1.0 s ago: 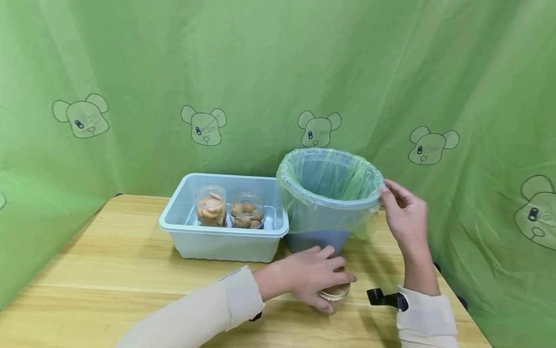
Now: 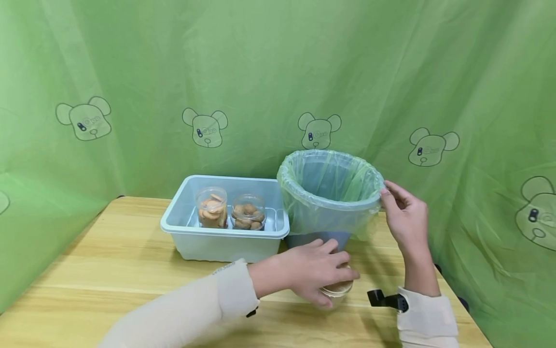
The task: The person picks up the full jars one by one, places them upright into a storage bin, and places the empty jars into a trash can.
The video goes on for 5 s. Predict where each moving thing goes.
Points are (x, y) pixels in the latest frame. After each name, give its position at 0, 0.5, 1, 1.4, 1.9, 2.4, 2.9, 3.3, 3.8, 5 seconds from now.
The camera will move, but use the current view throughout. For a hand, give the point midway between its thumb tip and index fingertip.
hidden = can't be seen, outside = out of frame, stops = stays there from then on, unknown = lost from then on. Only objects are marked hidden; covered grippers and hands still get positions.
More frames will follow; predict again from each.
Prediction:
empty clear jar with gold lid: (335, 286) (341, 279) (351, 263) (358, 234) (354, 186) (334, 170) (333, 176) (330, 180) (330, 191) (336, 200)
left hand: (357, 290) (362, 284) (375, 269) (386, 240) (383, 189) (361, 168) (359, 176) (356, 180) (356, 181) (338, 172)

